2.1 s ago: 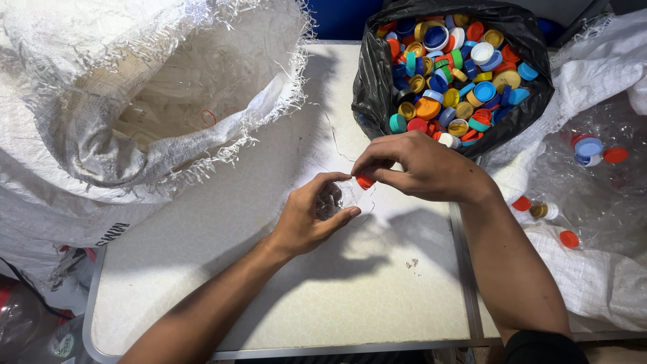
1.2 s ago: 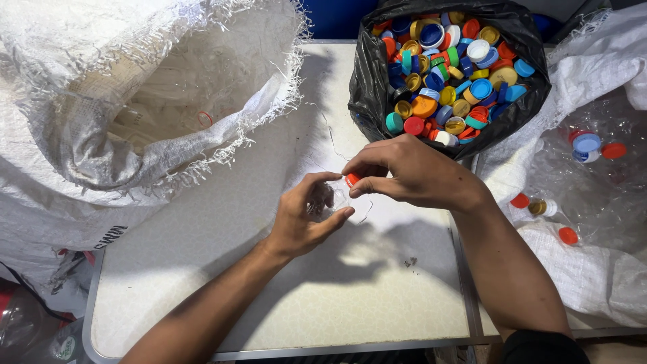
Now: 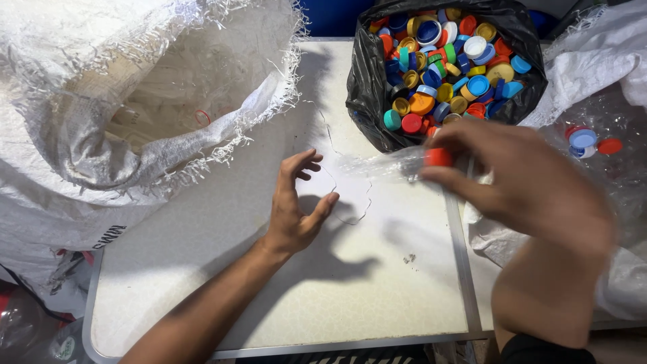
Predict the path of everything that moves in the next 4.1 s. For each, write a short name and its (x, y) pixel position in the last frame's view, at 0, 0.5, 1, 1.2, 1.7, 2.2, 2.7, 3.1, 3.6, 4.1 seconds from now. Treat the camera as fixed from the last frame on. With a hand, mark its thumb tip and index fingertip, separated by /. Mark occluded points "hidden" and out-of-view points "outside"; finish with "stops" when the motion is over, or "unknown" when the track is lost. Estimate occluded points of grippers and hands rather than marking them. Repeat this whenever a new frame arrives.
clear plastic bottle with red cap: (389, 165) (541, 124) (544, 138) (545, 136) (546, 154) (551, 152) (544, 151) (499, 175) stops
left hand: (339, 198)/(312, 152) (331, 187)/(313, 155) (330, 189)/(323, 166) (331, 189)/(326, 172) (333, 189)/(331, 180) (340, 196)/(336, 192) (343, 201)/(339, 199) (344, 202)/(340, 199) (346, 203)/(342, 201) (344, 212)/(350, 192)
right hand: (426, 180)/(431, 153) (554, 132)/(591, 110) (550, 131)/(583, 113) (550, 129)/(579, 114) (538, 137)/(567, 118) (543, 136)/(571, 119) (528, 137)/(558, 116) (541, 113)/(572, 89) (473, 126)/(492, 91) (282, 228)/(274, 210)

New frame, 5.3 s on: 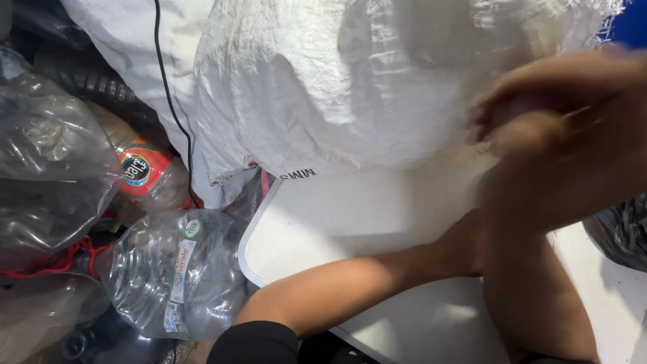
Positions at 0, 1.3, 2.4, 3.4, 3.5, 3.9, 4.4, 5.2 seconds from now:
clear plastic bottle with red neck ring: hidden (507, 91) (564, 224) (548, 241) (549, 242) (549, 243) (553, 247) (554, 252)
left hand: (535, 241)/(531, 231) (523, 232)/(525, 225) (539, 239)/(528, 201) (549, 250)/(541, 217) (552, 250)/(544, 217) (550, 254)/(542, 220) (552, 260)/(544, 221) (554, 269)/(547, 227)
right hand: (487, 116)/(479, 108) (502, 85)/(511, 63) (571, 257)/(578, 227) outside outside outside outside outside

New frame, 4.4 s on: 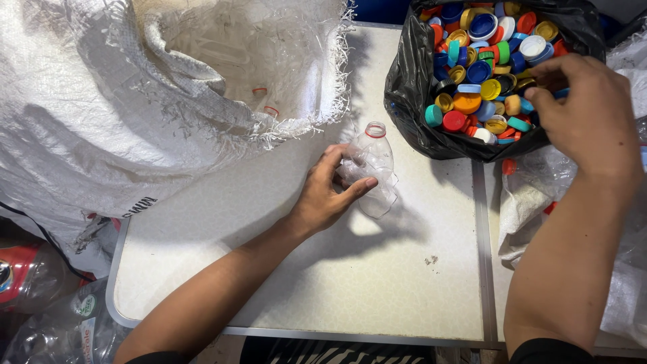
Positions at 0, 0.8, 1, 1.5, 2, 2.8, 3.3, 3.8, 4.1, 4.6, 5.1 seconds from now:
clear plastic bottle with red neck ring: (372, 171) (375, 175) (376, 175) (376, 175) (377, 177) (375, 179) (379, 185) stops
dark blue bottle cap: hidden hidden hidden (545, 79) (524, 80) (404, 149) (405, 156) (405, 154) stops
left hand: (373, 181)/(361, 153) (378, 188)/(364, 157) (378, 190)/(364, 157) (379, 192)/(366, 159) (378, 192)/(366, 162) (380, 194)/(366, 162) (385, 207)/(373, 168) stops
right hand: (532, 91)/(541, 71) (513, 109)/(518, 87) (512, 106)/(515, 87) (529, 77)/(548, 69) (513, 81)/(526, 66) (395, 167)/(390, 143) (386, 171)/(390, 145) (383, 155)/(396, 148) (379, 156)/(391, 146) (388, 166)/(392, 147) (389, 161)/(391, 145)

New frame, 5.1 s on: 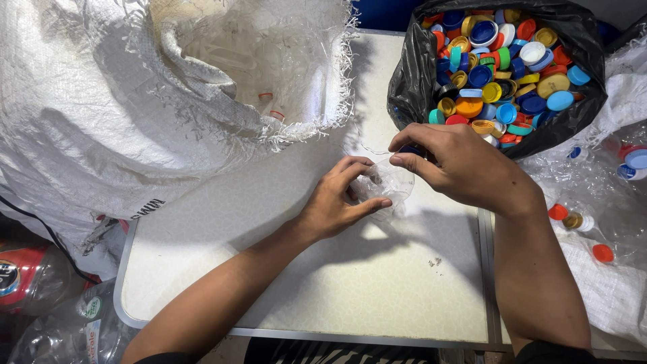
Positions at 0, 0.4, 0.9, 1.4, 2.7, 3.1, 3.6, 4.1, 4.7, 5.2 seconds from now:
dark blue bottle cap: (410, 152) (411, 150) (410, 147) hidden hidden hidden (421, 156) (424, 161) hidden hidden
right hand: (392, 162)/(394, 147) (393, 156)/(393, 147) (393, 154)/(394, 145) (392, 153)/(403, 147) (405, 163)/(431, 159) (399, 160)/(413, 144) (402, 173)/(403, 144) (395, 174)/(397, 151) (382, 182)/(383, 160) (384, 174)/(386, 160)

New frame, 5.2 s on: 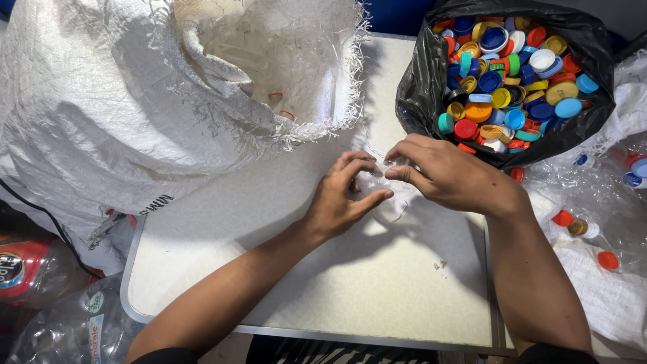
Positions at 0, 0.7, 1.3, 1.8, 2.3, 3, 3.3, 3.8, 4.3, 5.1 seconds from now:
clear plastic bottle with red neck ring: (386, 185) (378, 175) (380, 175) (381, 174) (382, 177) (391, 180) (391, 180) (397, 182) stops
dark blue bottle cap: hidden (410, 146) (416, 150) (413, 145) (415, 147) (429, 153) (430, 153) (431, 151) (429, 150) (423, 147)
left hand: (389, 199)/(379, 173) (381, 189)/(367, 166) (382, 190)/(368, 167) (381, 190)/(367, 168) (384, 194)/(370, 170) (387, 197)/(375, 167) (387, 196)/(375, 163) (389, 199)/(380, 173) stops
right hand: (391, 175)/(392, 162) (397, 155)/(383, 133) (415, 164)/(415, 134) (403, 153)/(415, 139) (409, 154)/(417, 145) (410, 166)/(420, 146) (409, 165)/(422, 147) (412, 160)/(423, 145) (409, 158)/(419, 144) (403, 152)/(410, 147)

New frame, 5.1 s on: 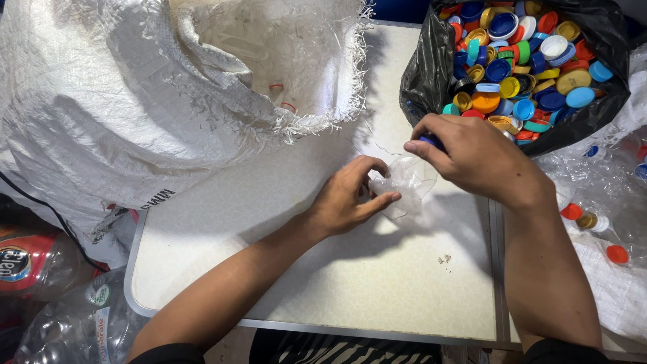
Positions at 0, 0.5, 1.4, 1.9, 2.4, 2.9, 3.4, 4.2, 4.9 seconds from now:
left hand: (397, 201)/(385, 172) (393, 192)/(382, 167) (392, 190)/(383, 168) (392, 191)/(382, 169) (390, 191)/(380, 171) (391, 189)/(377, 173) (393, 191)/(379, 174) stops
right hand: (408, 147)/(416, 141) (411, 149)/(421, 136) (421, 156)/(424, 132) (417, 149)/(432, 144) (409, 145)/(431, 143) (406, 150)/(412, 129) (404, 150)/(409, 127) (403, 149)/(406, 130) (419, 146)/(417, 132)

